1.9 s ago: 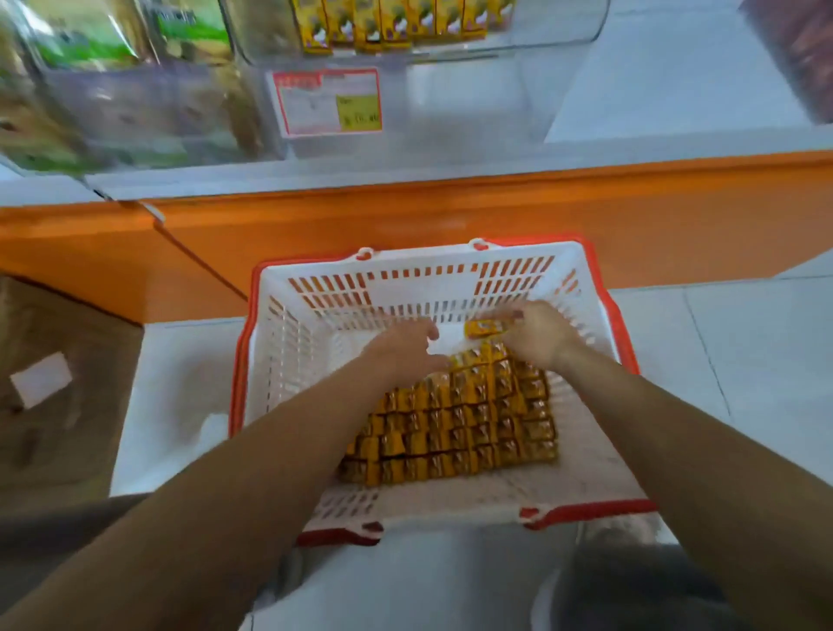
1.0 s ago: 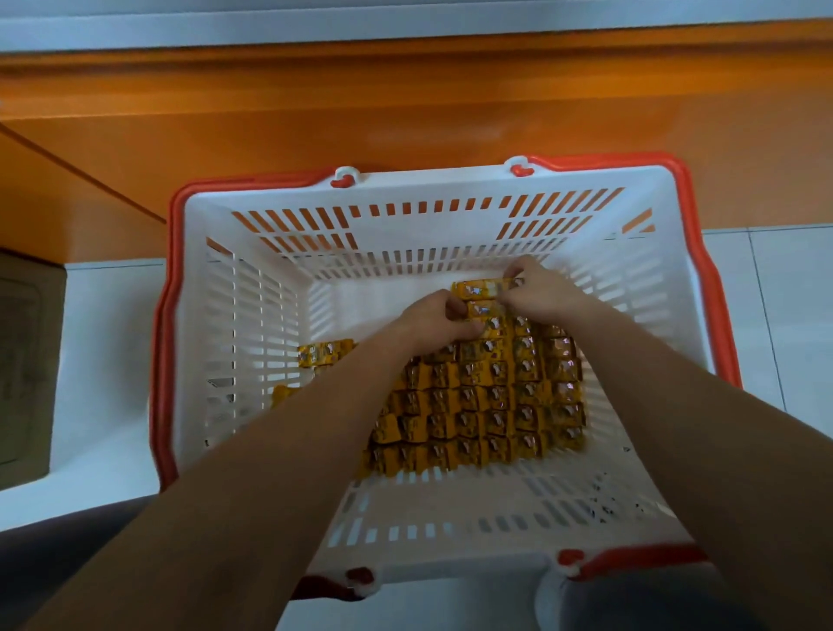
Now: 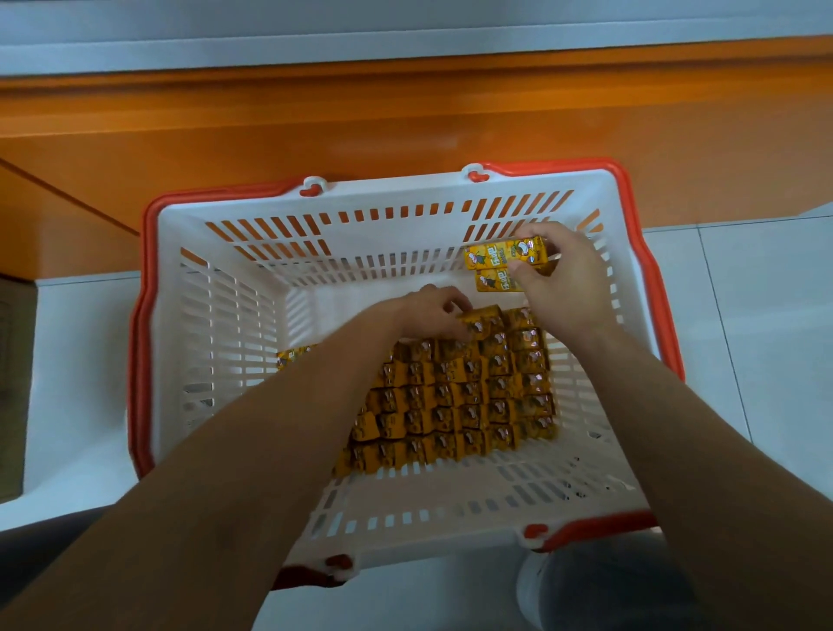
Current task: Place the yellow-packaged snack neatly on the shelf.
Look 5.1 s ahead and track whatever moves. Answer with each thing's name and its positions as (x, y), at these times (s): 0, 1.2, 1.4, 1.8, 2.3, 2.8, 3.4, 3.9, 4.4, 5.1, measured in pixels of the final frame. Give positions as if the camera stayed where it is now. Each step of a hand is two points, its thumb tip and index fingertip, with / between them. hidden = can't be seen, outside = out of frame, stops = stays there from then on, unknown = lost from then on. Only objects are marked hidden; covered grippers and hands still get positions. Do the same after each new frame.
yellow snack packet: (505, 252) (642, 471) hidden hidden hidden hidden hidden outside outside outside
yellow snack packet: (501, 278) (487, 333) hidden hidden hidden hidden hidden hidden hidden hidden

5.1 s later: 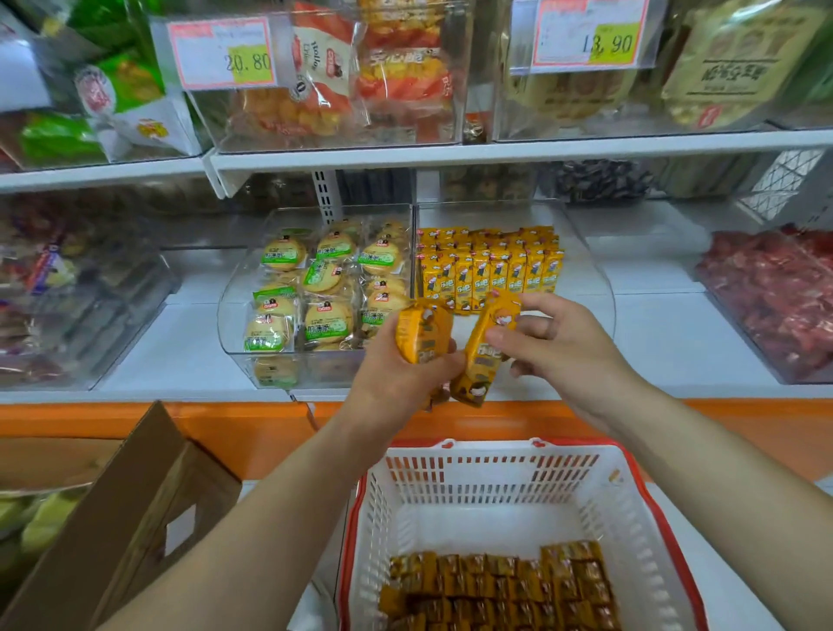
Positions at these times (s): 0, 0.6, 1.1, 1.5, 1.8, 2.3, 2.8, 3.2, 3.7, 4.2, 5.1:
yellow snack packet: (485, 347) (464, 281) (449, 289) stops
yellow snack packet: (436, 336) (396, 338) (395, 338) (464, 356) (499, 354) (476, 375) (490, 305) (466, 289) stops
yellow snack packet: (410, 334) (364, 329) (363, 329) (431, 345) (441, 350) (412, 340) (397, 334) (384, 335) (409, 334) (462, 343) (492, 287)
left hand: (465, 355)/(444, 329) (403, 335)/(393, 321) (403, 334)/(383, 317) (483, 364)/(467, 340) (497, 367)/(472, 343) (459, 340)/(451, 333) (424, 331)/(411, 319) (399, 330)/(395, 322) (422, 331)/(415, 319) (473, 342)/(447, 319) (444, 343)/(405, 314)
right hand: (486, 333)/(496, 304) (458, 279)/(467, 252) (453, 284)/(464, 251) (474, 321)/(467, 301) (513, 333)/(516, 320) (472, 372)/(483, 362) (486, 313)/(500, 273) (464, 294)/(468, 267) (484, 289)/(480, 271) (492, 349)/(499, 344) (494, 280)/(495, 259)

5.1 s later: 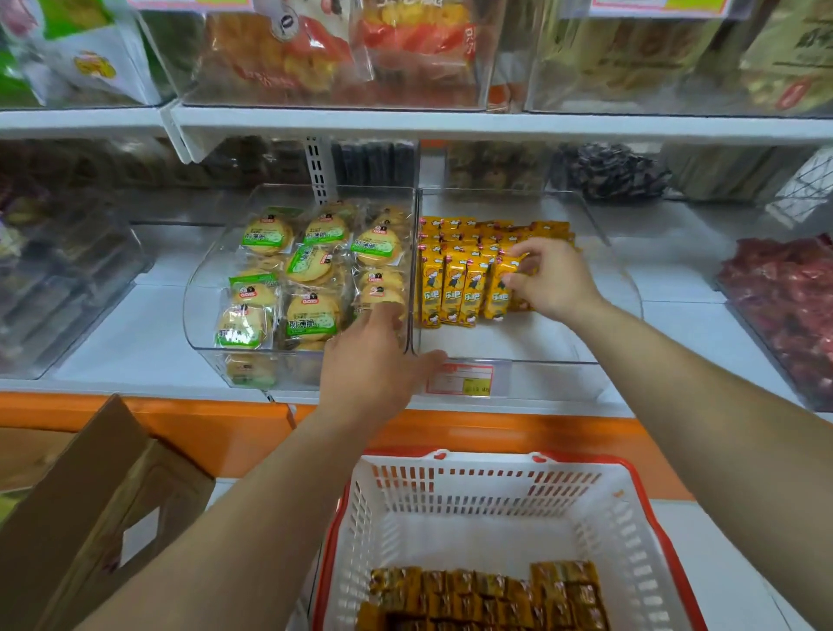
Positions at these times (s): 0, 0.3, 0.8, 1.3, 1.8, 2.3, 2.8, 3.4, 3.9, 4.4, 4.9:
yellow snack packet: (500, 286) (489, 289) (529, 321) stops
yellow snack packet: hidden hidden hidden hidden hidden (476, 566) (466, 559) (572, 553) (663, 598) (666, 575) (585, 535)
yellow snack packet: hidden hidden hidden hidden hidden hidden hidden (541, 483) (627, 492) (618, 482) (550, 442)
yellow snack packet: hidden hidden hidden hidden hidden hidden hidden (519, 520) (583, 540) (568, 479) (497, 454)
yellow snack packet: hidden hidden hidden hidden (429, 580) (431, 567) (432, 551) (509, 512) (569, 537) (551, 480) (451, 416)
left hand: (446, 349)/(402, 312) (451, 349)/(410, 317) (471, 412)/(461, 394) (445, 565)/(429, 540) (450, 588)/(422, 573) (444, 568)/(438, 560) (452, 563)/(445, 547) (551, 541)/(552, 515) (561, 573)/(588, 478) (603, 542)/(573, 471) (526, 441)/(498, 413)
right hand: (503, 278)/(506, 255) (491, 278)/(504, 263) (532, 335)/(545, 323) (529, 551)/(535, 545) (455, 576)/(463, 567) (463, 570)/(470, 550) (471, 538)/(470, 537) (547, 500)/(525, 478) (640, 502)/(579, 489) (611, 460)/(592, 489) (568, 456)/(540, 415)

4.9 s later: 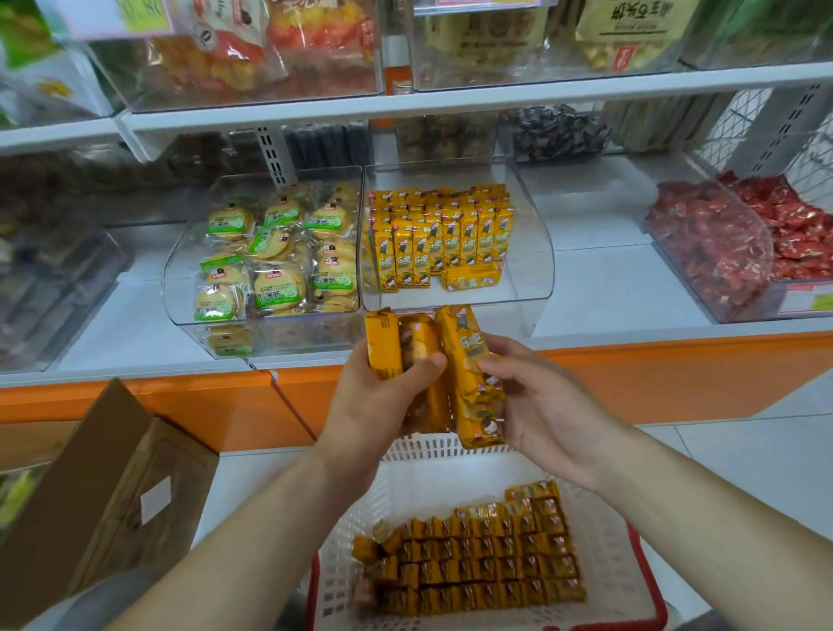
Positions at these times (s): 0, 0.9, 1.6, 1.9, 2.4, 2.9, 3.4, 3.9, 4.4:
yellow snack packet: (471, 276) (471, 276) (471, 276) (471, 276) (471, 276) (471, 276) (454, 273) (442, 254) (470, 241)
yellow snack packet: (480, 414) (465, 417) (474, 350) (488, 325) (461, 213) (439, 252) stops
yellow snack packet: (465, 358) (465, 341) (419, 331) (398, 320) (370, 297) (365, 300) (362, 295) stops
yellow snack packet: (423, 371) (419, 347) (382, 317) (363, 300) (344, 274) (342, 276) (338, 271) (330, 267) (332, 267)
yellow snack packet: (384, 346) (399, 336) (360, 311) (343, 297) (327, 272) (327, 275) (322, 268) (315, 267) (316, 267)
left hand: (441, 356)/(425, 341) (453, 351)/(439, 338) (436, 335)/(415, 312) (421, 314)/(388, 294) (386, 295)/(354, 269) (381, 297)/(350, 268) (379, 291)/(343, 261) (372, 288)/(339, 262) (371, 287)/(340, 264)
right hand: (474, 364)/(459, 340) (459, 378)/(457, 332) (474, 339)/(463, 317) (489, 302)/(472, 299) (458, 219)/(479, 197) (441, 260)/(442, 230) (463, 286)/(461, 280) (442, 253)/(459, 259) (459, 218)/(458, 218)

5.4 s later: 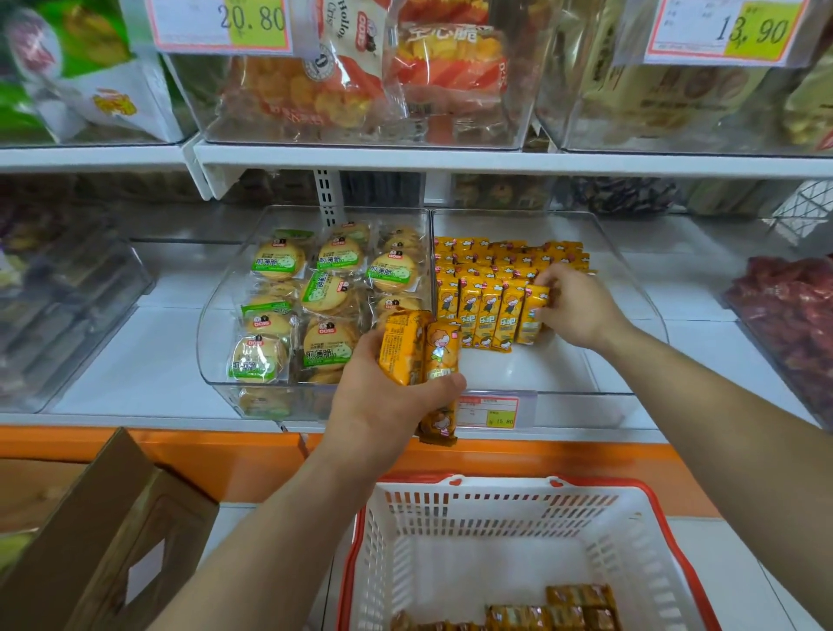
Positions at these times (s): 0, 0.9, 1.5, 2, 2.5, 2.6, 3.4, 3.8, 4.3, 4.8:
yellow snack packet: (532, 314) (560, 339) (560, 339) (560, 339) (560, 339) (573, 334) (581, 298) (530, 306) (524, 307) (546, 314)
yellow snack packet: (440, 381) (473, 392) (529, 399) (669, 341) (679, 347) (687, 342) (651, 299) (569, 302) (546, 315) (566, 312)
yellow snack packet: (416, 347) (449, 359) (494, 379) (531, 364) (527, 391) stops
yellow snack packet: (397, 346) (428, 356) (463, 363) (505, 338) (504, 374) stops
left hand: (462, 376)/(413, 331) (496, 391)/(459, 351) (538, 411)/(502, 362) (534, 367)/(517, 342) (545, 366)/(522, 345) (565, 345)/(560, 331) (584, 299)/(586, 255) (533, 306)/(537, 271) (521, 305)/(520, 269) (534, 380)/(514, 357)
right hand: (539, 313)/(537, 289) (518, 367)/(500, 352) (543, 370)/(540, 334) (682, 322)/(694, 299) (690, 322)/(705, 301) (697, 316)/(715, 292) (646, 300)/(655, 262) (571, 299)/(563, 270) (547, 300)/(556, 279) (621, 319)/(641, 280)

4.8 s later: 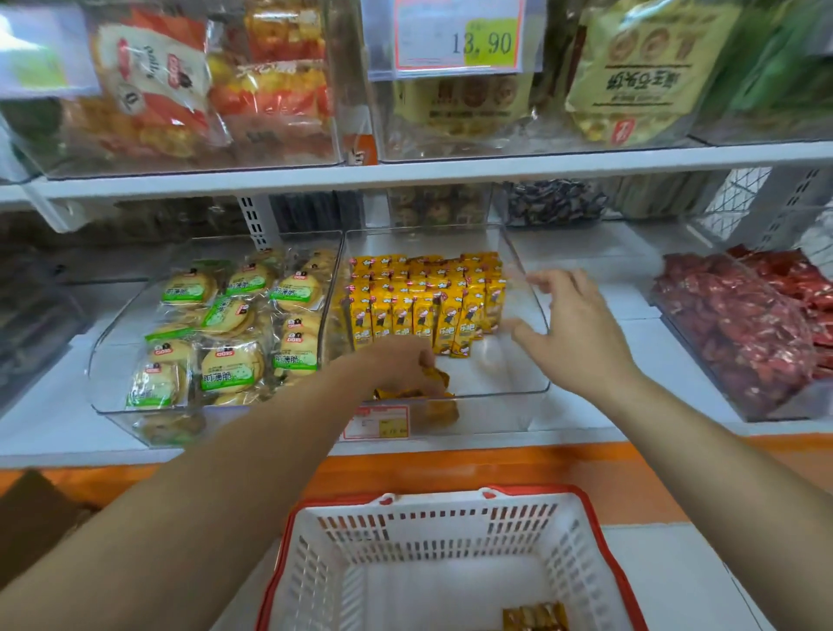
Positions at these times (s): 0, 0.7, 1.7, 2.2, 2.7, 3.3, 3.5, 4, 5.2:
yellow snack packet: (436, 403) (451, 374) (554, 313) (532, 331) (527, 309) (490, 317) stops
yellow snack packet: (419, 384) (424, 373) (447, 321) (459, 348) (449, 358) (420, 339) (422, 341) (470, 306) (477, 300)
left hand: (445, 389)/(431, 368) (465, 347)/(442, 357) (460, 276)/(455, 279) (480, 306)/(454, 300) (471, 319)/(445, 300) (436, 309)/(417, 290) (436, 307)/(413, 289) (464, 278)/(455, 276) (462, 316)/(457, 291)
right hand: (508, 321)/(527, 281) (528, 330)/(547, 295) (527, 300)/(525, 261) (504, 338)/(509, 312) (538, 298)/(551, 275) (506, 297)/(495, 287) (507, 274)/(499, 262) (484, 326)/(488, 296) (478, 294)/(483, 269)

